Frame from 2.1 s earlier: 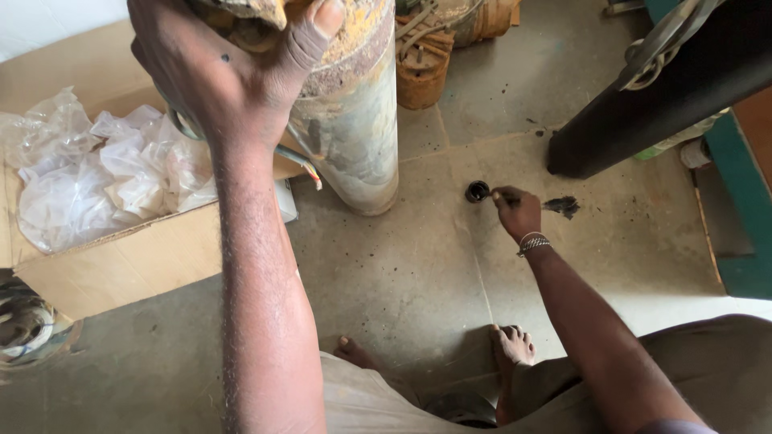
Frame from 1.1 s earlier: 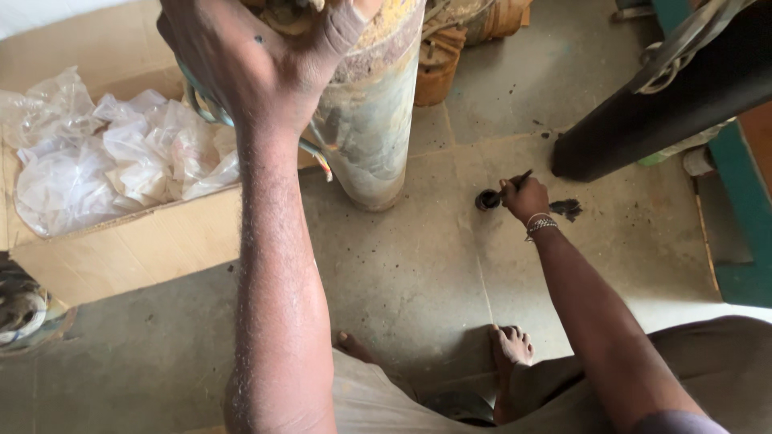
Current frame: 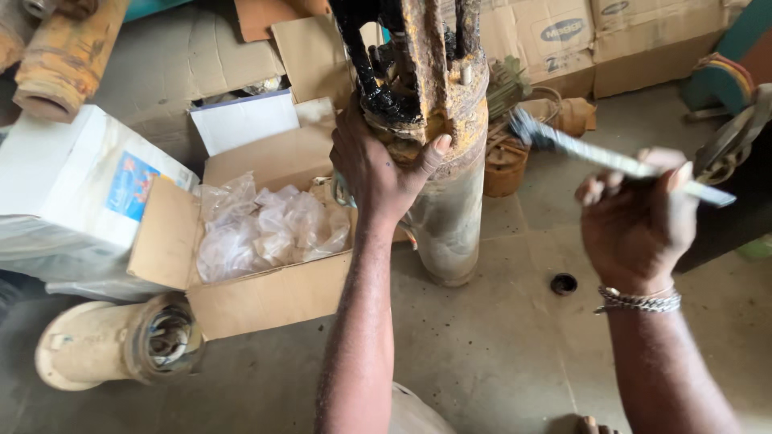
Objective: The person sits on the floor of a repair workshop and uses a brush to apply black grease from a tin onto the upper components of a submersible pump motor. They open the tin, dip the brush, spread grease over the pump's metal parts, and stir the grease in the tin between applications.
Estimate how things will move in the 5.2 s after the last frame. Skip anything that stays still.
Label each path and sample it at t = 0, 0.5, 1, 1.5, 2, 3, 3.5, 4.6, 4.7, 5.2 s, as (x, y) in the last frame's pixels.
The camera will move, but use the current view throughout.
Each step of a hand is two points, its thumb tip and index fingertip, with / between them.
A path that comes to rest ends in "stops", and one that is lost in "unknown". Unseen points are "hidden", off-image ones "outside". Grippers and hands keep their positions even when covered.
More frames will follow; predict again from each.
thin long-handled paintbrush: (621, 163) (547, 54) (537, 33) (521, 26) (541, 38) outside outside (663, 138) (647, 211) (576, 281)
left hand: (447, 142)/(357, 91) (436, 144)/(347, 93) (440, 142)/(352, 84) (444, 141)/(361, 89) (445, 143)/(363, 88) (444, 143)/(361, 90) (443, 142)/(362, 88) (443, 167)/(339, 100) (437, 169)/(352, 106) (428, 172)/(363, 118)
right hand: (685, 178)/(645, 183) (590, 41)/(556, 61) (515, 32)/(496, 36) outside/(494, 9) (514, 31)/(498, 28) outside outside (724, 172)/(701, 170) (656, 201)/(645, 211) (555, 267)/(559, 263)

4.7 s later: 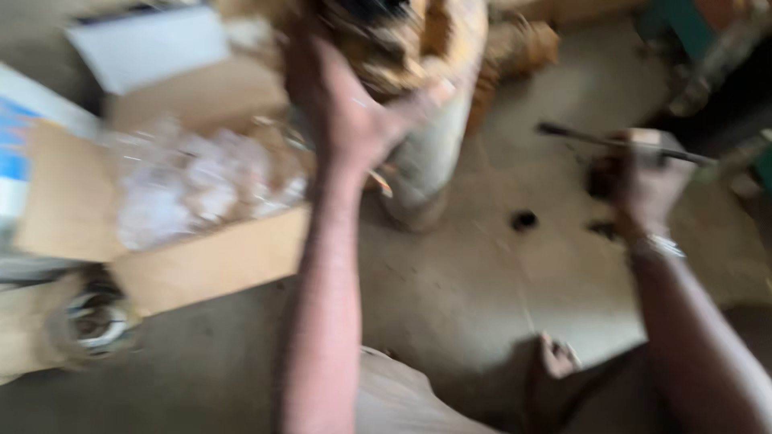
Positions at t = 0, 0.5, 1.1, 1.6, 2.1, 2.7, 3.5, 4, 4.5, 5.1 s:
thin long-handled paintbrush: (625, 145) (545, 219) (543, 221) (540, 209) (555, 210) (677, 35) outside (519, 105) (495, 146) outside
left hand: (442, 97)/(328, 9) (423, 103)/(340, 29) (423, 103)/(327, 18) (431, 95)/(321, 8) (441, 89)/(330, 9) (449, 84)/outside (447, 83)/outside stops
right hand: (636, 134)/(621, 146) (525, 207)/(528, 203) (524, 213)/(522, 209) (519, 198)/(526, 204) (546, 186)/(545, 199) (736, 114)/(726, 62) outside (528, 123)/(521, 100) (498, 143)/(497, 129) (646, 15)/outside

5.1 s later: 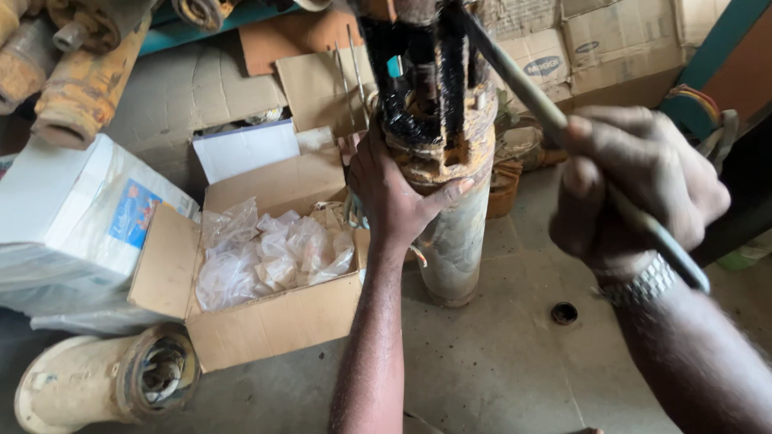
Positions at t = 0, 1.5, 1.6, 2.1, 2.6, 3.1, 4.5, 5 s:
thin long-handled paintbrush: (579, 145) (553, 172) (570, 177) (569, 173) (531, 195) (535, 201) (591, 200) (574, 185)
right hand: (593, 157)/(583, 131) (562, 176)/(553, 161) (558, 179)/(548, 158) (536, 180)/(533, 168) (530, 197)/(531, 190) (540, 203)/(528, 198) (588, 183)/(574, 174) (564, 173)/(558, 178)

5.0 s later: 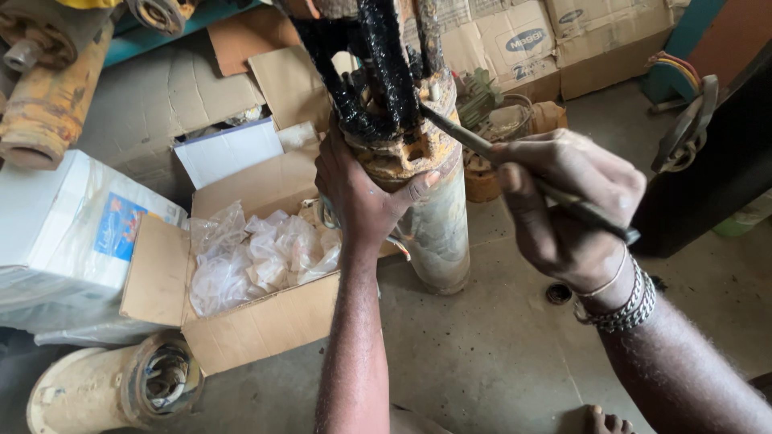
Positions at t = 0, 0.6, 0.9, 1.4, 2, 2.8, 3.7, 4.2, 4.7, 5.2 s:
thin long-handled paintbrush: (525, 172) (528, 172) (536, 176) (517, 206) (541, 179) (560, 187) (511, 154) (575, 164) (568, 158) (598, 166)
left hand: (440, 178)/(339, 115) (437, 177)/(338, 111) (437, 175)/(337, 119) (441, 178)/(334, 118) (443, 177)/(334, 118) (442, 174)/(336, 132) (436, 178)/(340, 131) (442, 173)/(346, 130) (453, 171)/(365, 134) (421, 187)/(345, 171)
right hand: (512, 162)/(510, 166) (528, 149)/(523, 153) (515, 160)/(515, 159) (500, 201)/(499, 200) (515, 173)/(511, 172) (520, 174)/(515, 175) (495, 155)/(492, 143) (647, 194)/(621, 179) (654, 168)/(627, 175) (705, 163)/(662, 175)

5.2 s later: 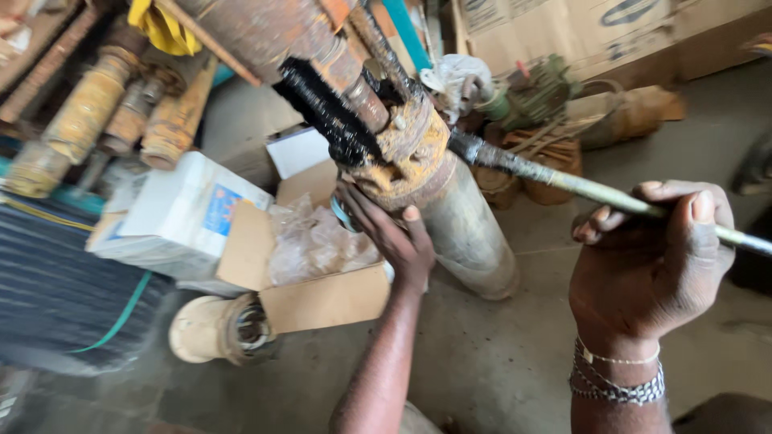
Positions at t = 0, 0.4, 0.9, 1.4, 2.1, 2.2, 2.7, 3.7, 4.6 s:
thin long-handled paintbrush: (609, 197) outside hidden outside (722, 351) (722, 378) outside outside outside
left hand: (415, 206)/(350, 188) (567, 432)/(570, 354) outside/(695, 391) (625, 425)/(610, 358) outside/(585, 365) outside/(586, 375) outside/(583, 372) outside/(569, 359) outside/(563, 361)
right hand: (705, 213)/(654, 221) outside unknown

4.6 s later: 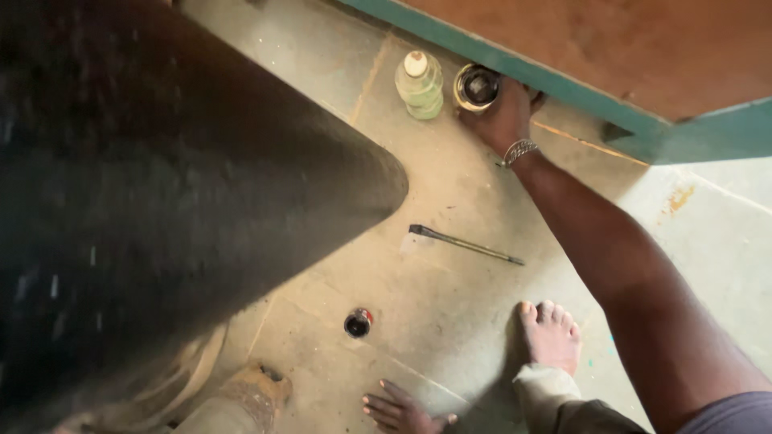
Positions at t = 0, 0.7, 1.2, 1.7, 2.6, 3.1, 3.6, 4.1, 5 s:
red tin with gold rim: (476, 90) (443, 291) (414, 319) stops
round metal tin lid: (479, 84) (444, 287) (416, 316) (415, 320) (426, 311) (429, 308) (475, 281) stops
left hand: (460, 408)/(370, 373) (460, 409)/(376, 375) outside/(369, 402) (436, 418)/(403, 353) (427, 409)/(401, 368) (428, 414)/(402, 373) (423, 413)/(396, 373) (418, 409)/(388, 370) (377, 337)/(352, 310)
right hand: (453, 111)/(486, 62) (445, 308)/(430, 250) (417, 341)/(388, 279) (546, 384)/(471, 317) (427, 324)/(429, 293) (429, 315)/(433, 293) (463, 288)/(486, 265) (473, 300)/(490, 271) (400, 308)/(441, 284)

